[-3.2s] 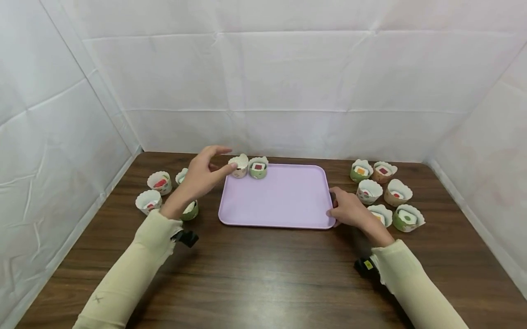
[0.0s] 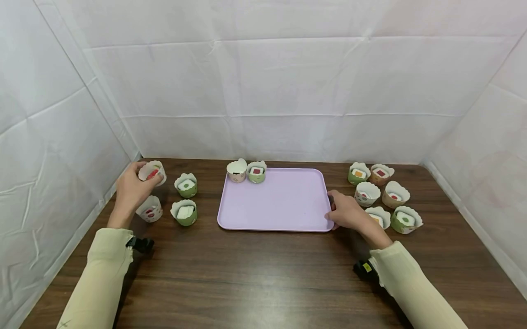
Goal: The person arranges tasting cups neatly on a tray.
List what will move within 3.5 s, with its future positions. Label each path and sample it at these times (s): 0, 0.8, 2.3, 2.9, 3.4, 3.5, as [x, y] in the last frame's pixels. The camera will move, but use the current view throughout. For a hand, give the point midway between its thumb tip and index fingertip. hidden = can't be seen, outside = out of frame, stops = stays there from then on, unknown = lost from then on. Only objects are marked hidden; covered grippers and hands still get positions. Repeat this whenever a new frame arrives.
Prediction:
white patterned paper cup with red fruit piece: [153, 174] [160, 170] [240, 163] [276, 163] [281, 162] hidden
left hand: [160, 168] [170, 164] [247, 159] [280, 160] [284, 161] unknown

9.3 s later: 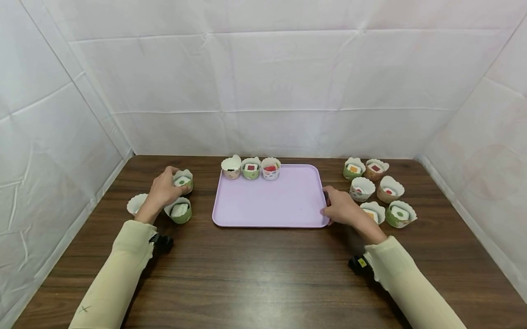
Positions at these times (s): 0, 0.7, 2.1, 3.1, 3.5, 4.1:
green paper cup with kiwi-marked piece: [184, 182] [183, 177] [205, 172] [270, 170] [286, 166] hidden
left hand: [189, 177] [189, 172] [212, 169] [274, 170] [290, 166] unknown

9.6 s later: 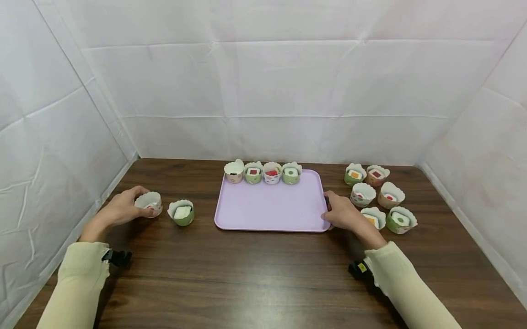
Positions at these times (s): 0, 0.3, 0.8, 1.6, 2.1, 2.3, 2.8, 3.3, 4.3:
white paper cup with small red-marked piece: [149, 205] [150, 201] [149, 191] [152, 184] [167, 176] [175, 173] [203, 173] [221, 176] [233, 185]
left hand: [160, 202] [161, 196] [160, 186] [159, 180] [175, 173] [183, 170] [208, 171] [227, 173] [238, 181]

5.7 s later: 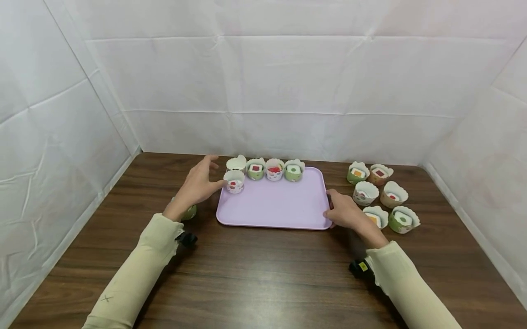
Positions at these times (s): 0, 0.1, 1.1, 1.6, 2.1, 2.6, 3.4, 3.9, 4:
green paper cup with plain white piece: [188, 211] [188, 211] [188, 211] [188, 211] [183, 208] [183, 208] [183, 206] [185, 200] [186, 199]
left hand: [226, 169] [219, 168] [191, 196] [189, 203] [191, 205] [193, 206] [194, 203] [195, 198] [196, 196]

